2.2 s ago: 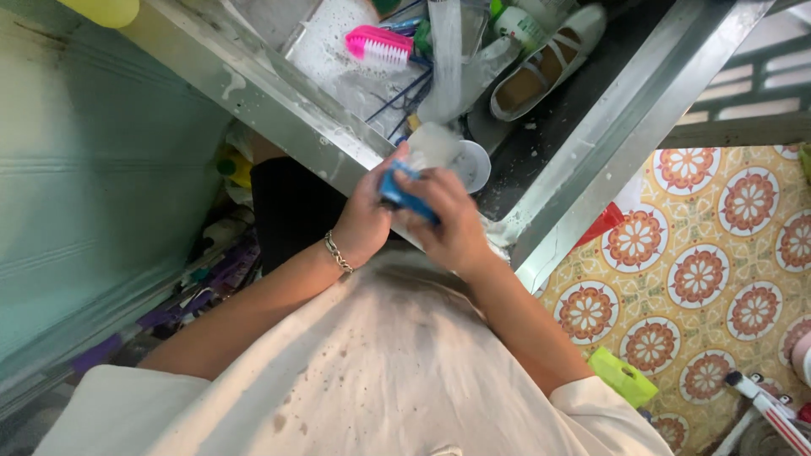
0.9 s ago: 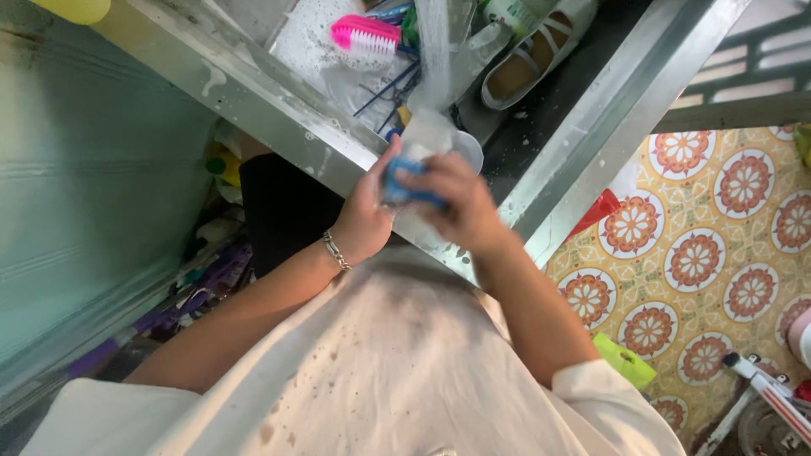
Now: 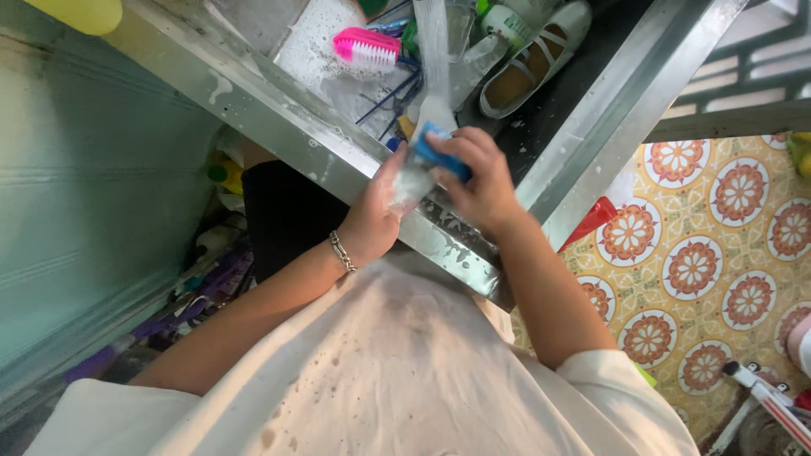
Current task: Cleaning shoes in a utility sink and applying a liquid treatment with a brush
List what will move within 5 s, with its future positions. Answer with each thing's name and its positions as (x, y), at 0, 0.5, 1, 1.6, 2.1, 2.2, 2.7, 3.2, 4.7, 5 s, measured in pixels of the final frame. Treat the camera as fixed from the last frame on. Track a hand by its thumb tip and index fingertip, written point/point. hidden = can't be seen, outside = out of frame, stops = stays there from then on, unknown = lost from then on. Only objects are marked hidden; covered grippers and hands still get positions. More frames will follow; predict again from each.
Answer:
blue scrub brush: (440, 152) (449, 157) (426, 178) (428, 193) (413, 208) (439, 172) (439, 164) (404, 187) hidden (363, 79)
pale grey insole: (416, 171) (412, 177) (406, 187) (405, 199) (392, 208) (413, 196) (410, 198) (380, 205) (387, 124) (415, 109)
left hand: (413, 199)/(407, 144) (399, 200)/(393, 143) (413, 192)/(427, 187) (406, 201)/(430, 190) (411, 202)/(425, 184) (412, 207)/(423, 190) (410, 206)/(413, 195) (391, 204)/(398, 194) (375, 140)/(365, 112) (408, 116)/(403, 82)
right hand: (432, 172)/(432, 142) (437, 172)/(445, 144) (450, 152)/(445, 164) (448, 163)/(443, 177) (440, 171)/(434, 189) (469, 141)/(463, 158) (471, 132)/(467, 156) (428, 150)/(434, 171) (447, 114)/(449, 123) (432, 80)/(447, 75)

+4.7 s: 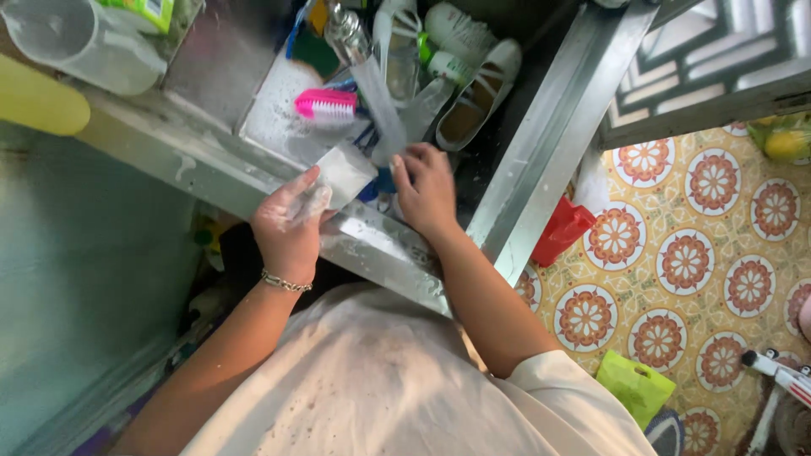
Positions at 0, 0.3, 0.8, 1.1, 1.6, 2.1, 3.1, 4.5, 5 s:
pale grey insole: (340, 177) (366, 159) (379, 83) (388, 74) (391, 63) (387, 86) (440, 98) (423, 193) hidden
silver strappy flat shoe: (479, 95) (479, 95) (479, 95) (479, 95) (479, 95) (479, 95) hidden (428, 97) (431, 107)
left hand: (331, 193)/(318, 170) (357, 168)/(349, 139) (342, 138)/(339, 106) (357, 126)/(342, 108) (364, 99)/(367, 119) (388, 143)/(380, 149) (368, 106)/(367, 148) (398, 115)/(415, 103) (406, 119)/(422, 113)
right hand: (395, 160)/(400, 167) (377, 132)/(394, 124) (388, 78)/(387, 72) (394, 71)/(394, 61) (388, 83)/(394, 62) (379, 96)/(391, 72) (436, 104)/(451, 111) (419, 234)/(418, 229) (410, 157)/(404, 168)

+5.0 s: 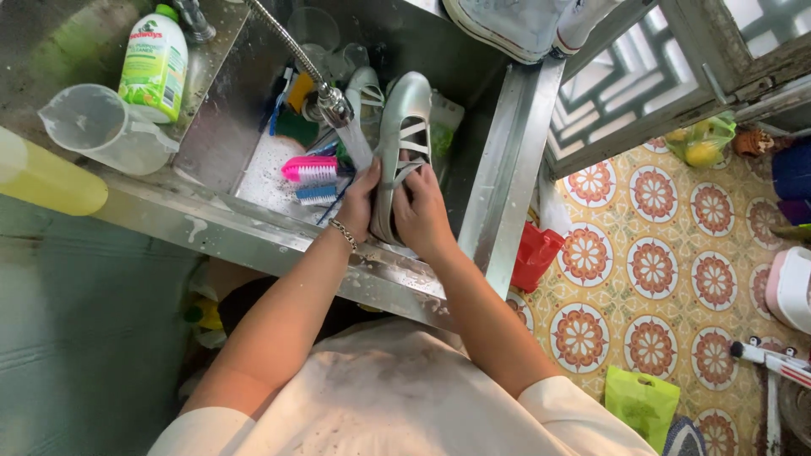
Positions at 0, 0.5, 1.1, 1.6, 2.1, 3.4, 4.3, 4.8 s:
silver strappy flat shoe: (404, 149) (409, 152) (406, 162) (397, 229) (383, 241) (267, 188) (269, 178) (251, 195)
left hand: (390, 151)/(400, 148) (401, 153)/(411, 152) (399, 168)/(383, 138) (387, 217)/(374, 162) (347, 253)/(367, 216) (271, 226)/(252, 216) (292, 230)/(267, 219) (297, 259)/(259, 244)
right hand: (399, 180)/(395, 190) (402, 194)/(406, 182) (408, 198)/(409, 195) (432, 218)/(428, 220) (405, 200)/(404, 205) (286, 98)/(286, 105) (328, 175)/(327, 164) (334, 118)/(351, 113)

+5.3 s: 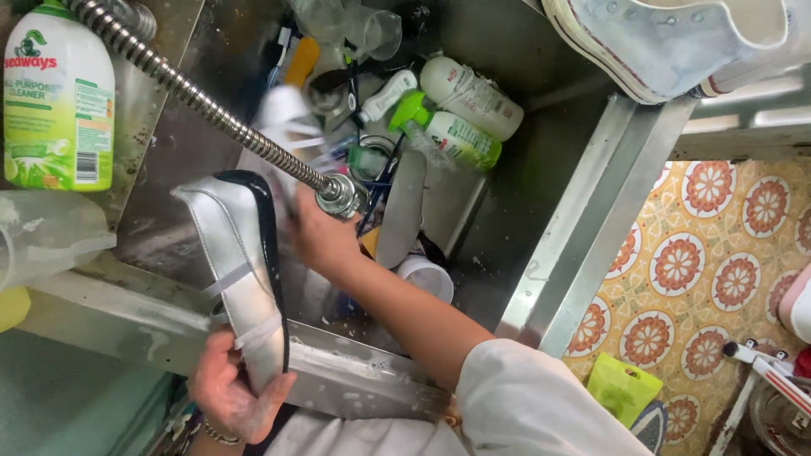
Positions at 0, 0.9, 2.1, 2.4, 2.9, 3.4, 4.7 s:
silver strappy flat shoe: (241, 272) (255, 259) (413, 401) (418, 410) (421, 428) (420, 411) (401, 401)
silver strappy flat shoe: (298, 137) (266, 189) stops
translucent squeeze bottle with black tip: (428, 146) hidden (503, 411) (503, 417) (500, 446) outside (518, 367)
left hand: (290, 380)/(250, 339) (292, 360)/(255, 322) outside/(424, 427) outside/(422, 432) outside/(426, 430) outside/(426, 453) outside/(395, 451)
right hand: (288, 221)/(291, 186) (385, 124)/(397, 124) (487, 444)/(506, 439) (481, 451)/(505, 446) outside outside (528, 375)/(530, 379)

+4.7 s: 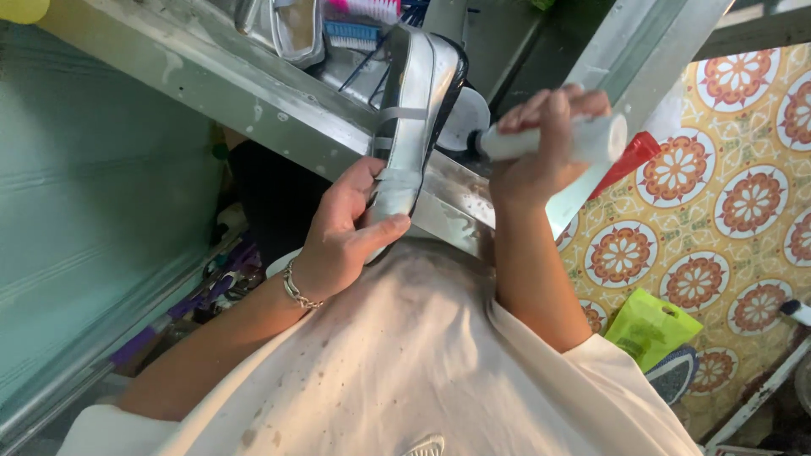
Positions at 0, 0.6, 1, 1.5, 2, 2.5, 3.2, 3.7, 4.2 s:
silver strappy flat shoe: (412, 127) (401, 108) (428, 95) (413, 170) (410, 154) (369, 153) (264, 105) (263, 109) (262, 117)
translucent squeeze bottle with black tip: (551, 139) (510, 84) hidden hidden hidden hidden hidden hidden hidden
left hand: (405, 220)/(400, 190) (348, 148)/(357, 191) (360, 176)/(388, 195) (351, 176)/(362, 195) (360, 164)/(293, 86) (313, 193)/(314, 133) (257, 182)/(246, 155) (254, 178)/(201, 119) (224, 191)/(264, 134)
right hand: (565, 94)/(567, 113) (493, 39)/(510, 67) (504, 19)/(480, 22) (489, 182)/(441, 135) (472, 177)/(388, 174) (394, 81)/(349, 95) (435, 0)/outside outside outside

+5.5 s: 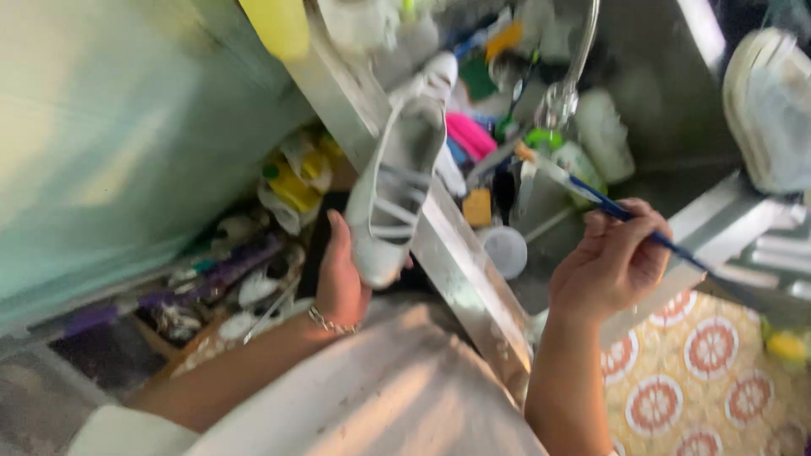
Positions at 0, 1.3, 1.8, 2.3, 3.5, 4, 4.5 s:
silver strappy flat shoe: (398, 187) (391, 164) (392, 169) (390, 171) (402, 179) (408, 182) (411, 181)
blue-handled paintbrush: (615, 210) (512, 164) (510, 211) (511, 207) (510, 230) (519, 236) (521, 240)
left hand: (332, 214)/(393, 214) (340, 197)/(382, 193) (343, 192)/(378, 186) (340, 186)/(373, 182) (358, 199)/(399, 206) (364, 196)/(406, 206) (367, 196)/(410, 207)
right hand: (644, 217)/(631, 218) (540, 154)/(541, 166) (522, 201)/(529, 208) (516, 196)/(526, 204) (539, 224)/(533, 231) (547, 231)/(541, 238) (548, 235)/(541, 242)

